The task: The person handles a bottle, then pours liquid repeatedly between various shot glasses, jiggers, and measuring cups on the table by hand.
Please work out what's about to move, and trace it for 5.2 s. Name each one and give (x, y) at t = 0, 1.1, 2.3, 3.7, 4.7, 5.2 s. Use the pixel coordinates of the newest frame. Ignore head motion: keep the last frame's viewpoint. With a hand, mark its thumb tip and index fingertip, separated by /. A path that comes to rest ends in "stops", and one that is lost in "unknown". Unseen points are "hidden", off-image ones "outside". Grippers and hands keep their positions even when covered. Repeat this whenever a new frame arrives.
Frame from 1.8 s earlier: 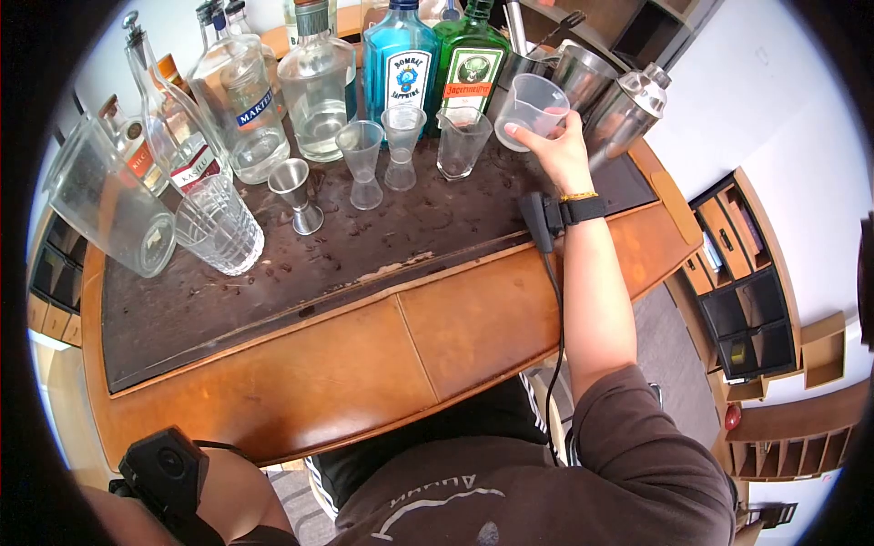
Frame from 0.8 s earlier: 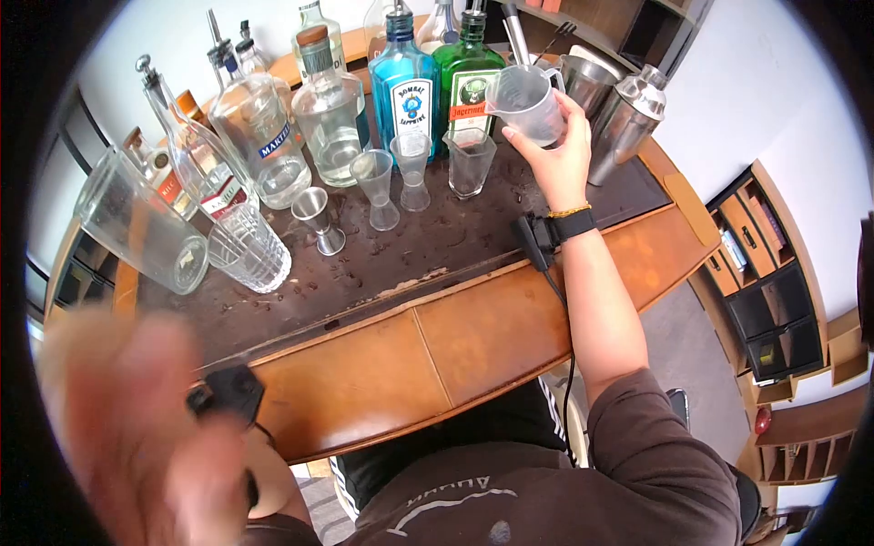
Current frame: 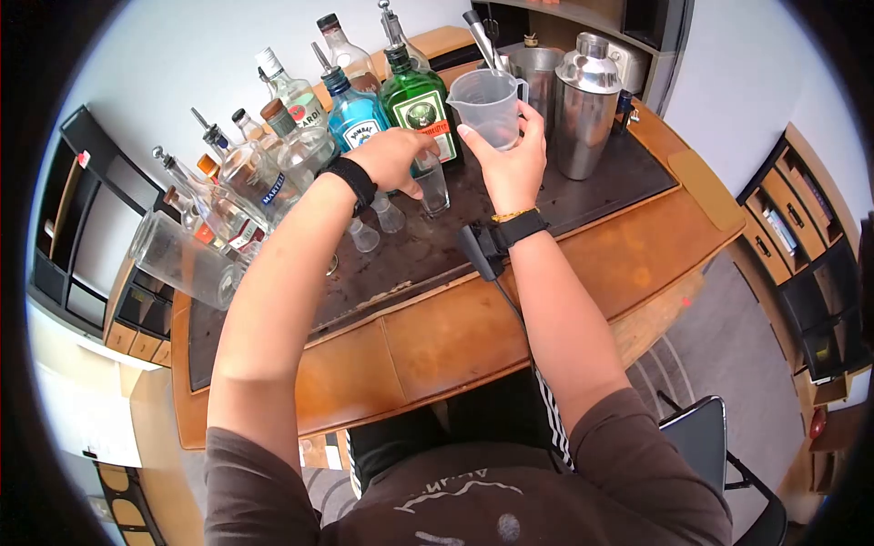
clear plastic measuring cup: (488, 109) (471, 93) (499, 129) (381, 90) (376, 95) (371, 97)
clear shot glass: (430, 184) (395, 162) (454, 204) (398, 157) stops
left hand: (413, 197)/(432, 151) (397, 178)/(369, 144) (476, 216)/(436, 172) (392, 151)/(389, 140) (389, 161)/(391, 149) (387, 162)/(387, 150)
right hand: (463, 132)/(516, 103) (456, 115)/(488, 83) (471, 155)/(526, 114) (378, 127)/(396, 57) (386, 128)/(375, 63) (388, 127)/(363, 65)

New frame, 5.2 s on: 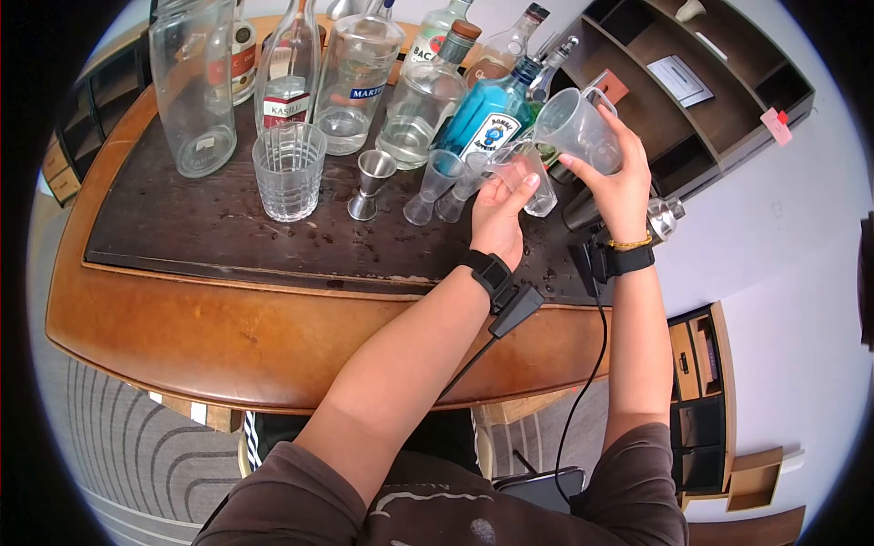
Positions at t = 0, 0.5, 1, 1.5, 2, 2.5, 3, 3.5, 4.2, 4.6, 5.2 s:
clear plastic measuring cup: (580, 131) (580, 130) (578, 128) (573, 127) (567, 124) (565, 120) (565, 118) (581, 117) (621, 195) (563, 212) (557, 217)
clear shot glass: (526, 179) (526, 179) (525, 179) (526, 179) (527, 179) (532, 176) (533, 170) (532, 169) (563, 198) (548, 216) (529, 203)
left hand: (533, 178)/(519, 161) (533, 178)/(518, 161) (532, 178)/(518, 161) (531, 176)/(518, 160) (531, 176)/(517, 161) (530, 173)/(522, 161) (528, 171)/(522, 161) (525, 167)/(521, 157) (564, 194)/(554, 178) (557, 235)/(525, 191) (537, 221)/(505, 181)
right hand: (566, 160)/(602, 110) (566, 160)/(602, 109) (566, 158)/(599, 103) (562, 157)/(592, 100) (558, 154)/(582, 96) (559, 150)/(580, 91) (556, 150)/(587, 93) (564, 147)/(611, 99) (607, 199)/(630, 199) (555, 219)/(577, 216) (540, 230)/(568, 223)

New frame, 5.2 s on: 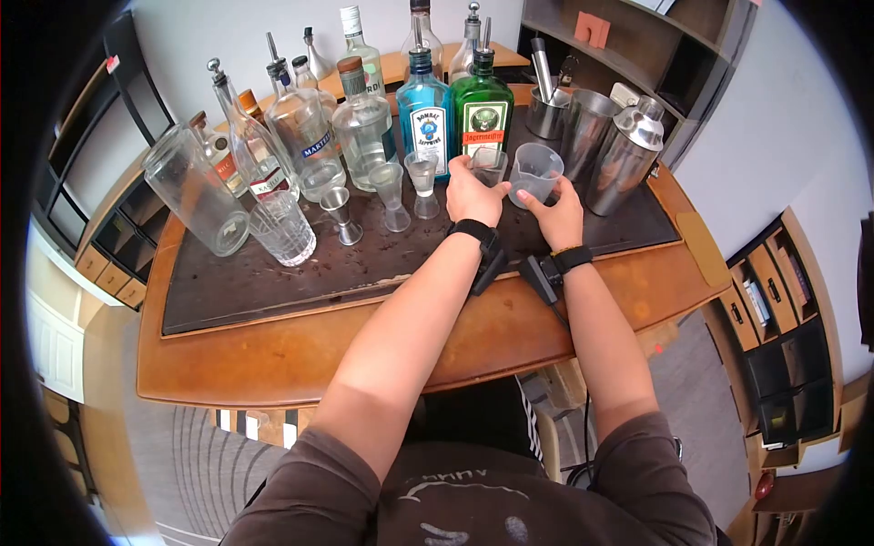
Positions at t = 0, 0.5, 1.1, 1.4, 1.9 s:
left hand: (508, 187)/(463, 163) (430, 289)/(424, 239) (359, 279)/(373, 257) (349, 268)/(366, 248) (348, 264)/(364, 249)
right hand: (520, 194)/(552, 175) (485, 209)/(511, 188) (412, 197)/(432, 175) (413, 189)/(427, 172) (411, 177)/(426, 150)

